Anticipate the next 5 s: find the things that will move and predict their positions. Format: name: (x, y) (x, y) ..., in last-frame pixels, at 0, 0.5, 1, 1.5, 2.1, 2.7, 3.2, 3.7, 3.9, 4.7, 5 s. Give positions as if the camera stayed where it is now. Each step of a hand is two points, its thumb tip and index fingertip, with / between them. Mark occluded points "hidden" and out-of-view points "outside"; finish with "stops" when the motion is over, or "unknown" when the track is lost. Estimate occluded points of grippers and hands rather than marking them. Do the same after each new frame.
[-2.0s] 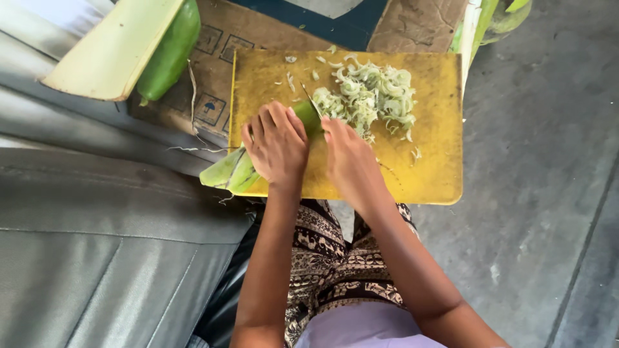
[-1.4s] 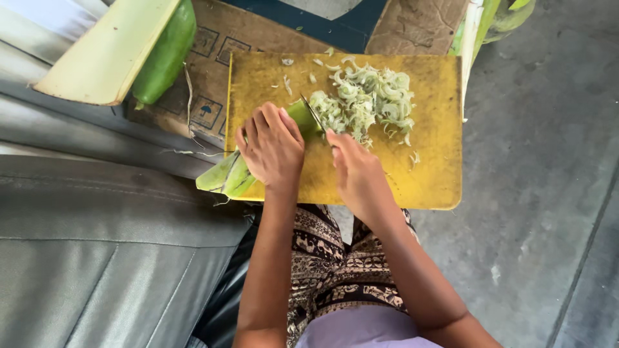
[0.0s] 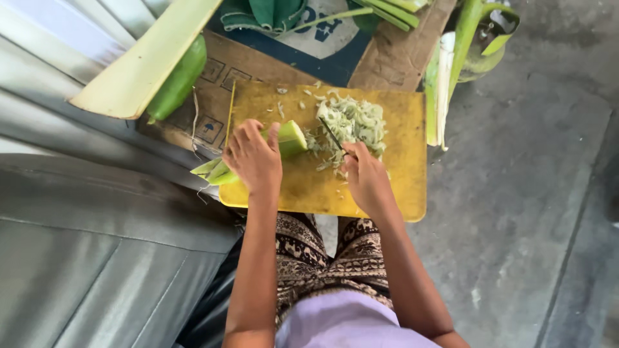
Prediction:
small knife with dark handle: (339, 145) (334, 130) (325, 124) (330, 129) (328, 130) (324, 126) (309, 138) (303, 126) (296, 116) (312, 127) (307, 135)
left hand: (278, 122)/(257, 127) (294, 154)/(261, 127) (291, 155)/(255, 133) (290, 150)/(254, 129) (294, 130)/(263, 118) (296, 131)/(263, 116) (293, 128)/(263, 110) (289, 127)/(263, 106) (288, 124)/(260, 107) (292, 123)/(269, 122) (287, 117)/(264, 121)
right hand: (347, 157)/(345, 143) (339, 143)/(339, 130) (328, 137)/(331, 121) (334, 144)/(338, 130) (333, 143)/(337, 129) (330, 143)/(332, 128) (317, 163)/(317, 143) (311, 153)/(309, 133) (305, 137)/(305, 122) (319, 144)/(322, 134) (315, 168)/(315, 146)

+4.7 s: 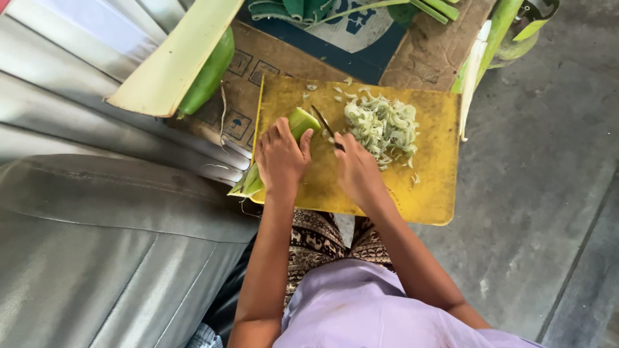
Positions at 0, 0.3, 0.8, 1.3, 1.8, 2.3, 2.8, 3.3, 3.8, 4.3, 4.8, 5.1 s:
small knife with dark handle: (330, 133) (326, 144) (315, 121) (333, 149) (318, 125) (330, 145) (327, 134) (321, 135) (316, 128) (329, 149) (351, 145) (356, 155)
left hand: (309, 129)/(285, 126) (304, 123)/(281, 126) (306, 124)/(282, 131) (296, 126)/(283, 126) (297, 125)/(282, 127) (294, 125)/(282, 126) (292, 127)/(280, 128) (294, 127)/(282, 128) (293, 123)/(282, 129) (285, 117)/(280, 125) (289, 122)/(282, 119) (287, 126)/(285, 118)
right hand: (337, 152)/(340, 141) (334, 178)/(334, 157) (327, 150)/(323, 132) (343, 180)/(342, 160) (327, 144)/(322, 127) (339, 171)/(337, 154) (337, 150)/(333, 139) (330, 161)/(328, 143) (325, 154)/(324, 135) (337, 171)/(338, 152) (356, 165)/(356, 143) (359, 175)/(363, 152)

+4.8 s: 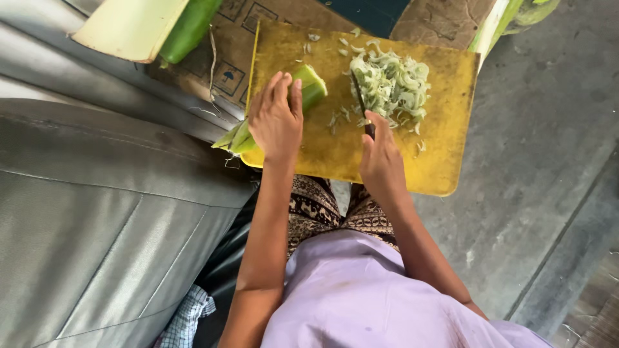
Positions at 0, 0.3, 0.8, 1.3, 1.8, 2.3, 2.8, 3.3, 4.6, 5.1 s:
small knife with dark handle: (364, 110) (368, 122) (373, 123) (357, 116) (343, 101) (338, 83) (349, 107) (335, 77) (342, 92) (350, 108)
left hand: (296, 80)/(288, 76) (293, 84)/(290, 75) (321, 111)/(293, 82) (321, 99)/(298, 93) (315, 77)/(295, 89) (309, 72)/(296, 87) (306, 72)/(296, 87) (306, 72)/(295, 87) (307, 76)/(298, 88) (303, 70)/(295, 84)
right hand: (367, 133)/(370, 109) (368, 145)/(375, 119) (377, 140)/(380, 122) (364, 141)/(367, 123) (347, 134)/(349, 114) (349, 104)/(344, 93) (353, 133)/(356, 114) (341, 111)/(342, 92) (352, 119)/(349, 103) (354, 138)/(359, 122)

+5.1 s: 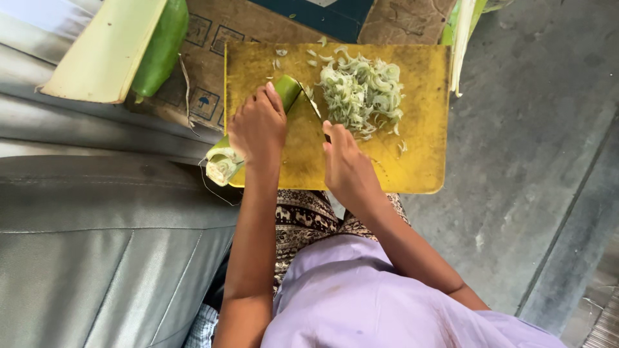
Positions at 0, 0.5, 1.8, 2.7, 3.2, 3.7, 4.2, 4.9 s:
small knife with dark handle: (319, 117) (305, 94) (312, 121) (325, 122) (319, 102) (316, 104) (320, 113) (303, 97)
right hand: (327, 146)/(330, 129) (315, 125)/(311, 105) (318, 147)/(320, 126) (336, 144)/(336, 134) (329, 117)/(326, 104) (323, 127)/(322, 114) (329, 129)/(330, 121) (320, 127)/(310, 109)

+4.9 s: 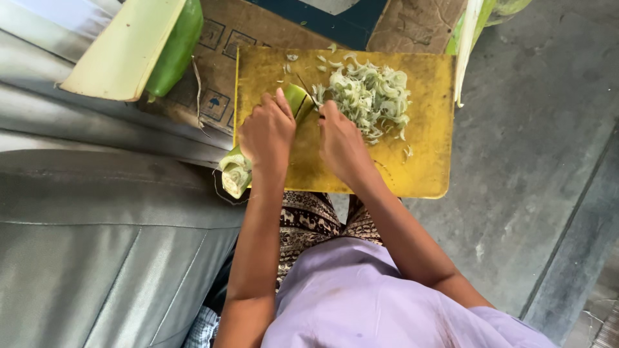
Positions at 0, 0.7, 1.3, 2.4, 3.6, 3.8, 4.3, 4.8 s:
small knife with dark handle: (316, 105) (326, 132) (304, 103) (315, 129) (382, 127) (405, 118) (411, 108) (386, 122)
left hand: (277, 92)/(272, 111) (281, 100)/(265, 100) (283, 103)/(266, 105) (283, 104)/(267, 108) (263, 106)/(232, 98) (266, 109)/(237, 97) (268, 113)/(240, 100) (296, 118)/(277, 115)
right hand: (333, 135)/(323, 117) (328, 144)/(328, 132) (313, 131)/(312, 116) (320, 151)/(321, 137) (378, 129)/(381, 118) (408, 126)/(412, 111) (416, 122)/(416, 111) (382, 128)/(386, 112)

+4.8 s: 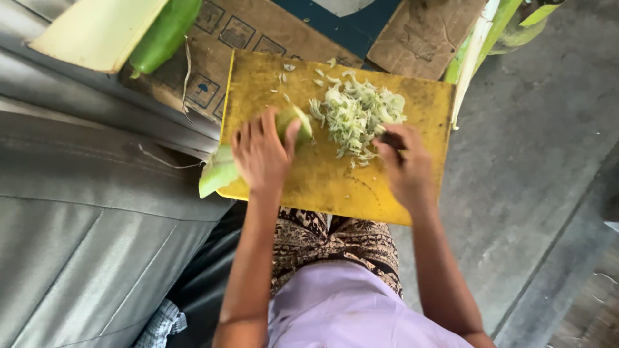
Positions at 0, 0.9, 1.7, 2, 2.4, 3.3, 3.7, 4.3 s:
green banana stem piece: (256, 151) (260, 137) (263, 137) (261, 135) (262, 135) (263, 132) (260, 135) (256, 135)
small knife with dark handle: (385, 137) (317, 110) (333, 134) (324, 137) (315, 108) (332, 135) (316, 112) (324, 137)
left hand: (293, 121)/(273, 115) (287, 100)/(278, 104) (284, 95)/(275, 98) (283, 93)/(273, 98) (283, 91)/(271, 94) (308, 104)/(281, 92) (299, 102)/(272, 93) (291, 92)/(274, 104)
right hand: (380, 143)/(386, 128) (325, 136)/(326, 121) (337, 151)/(340, 138) (329, 161)/(331, 145) (318, 137)/(320, 117) (338, 160)/(339, 143) (317, 144)/(319, 122) (328, 167)/(333, 148)

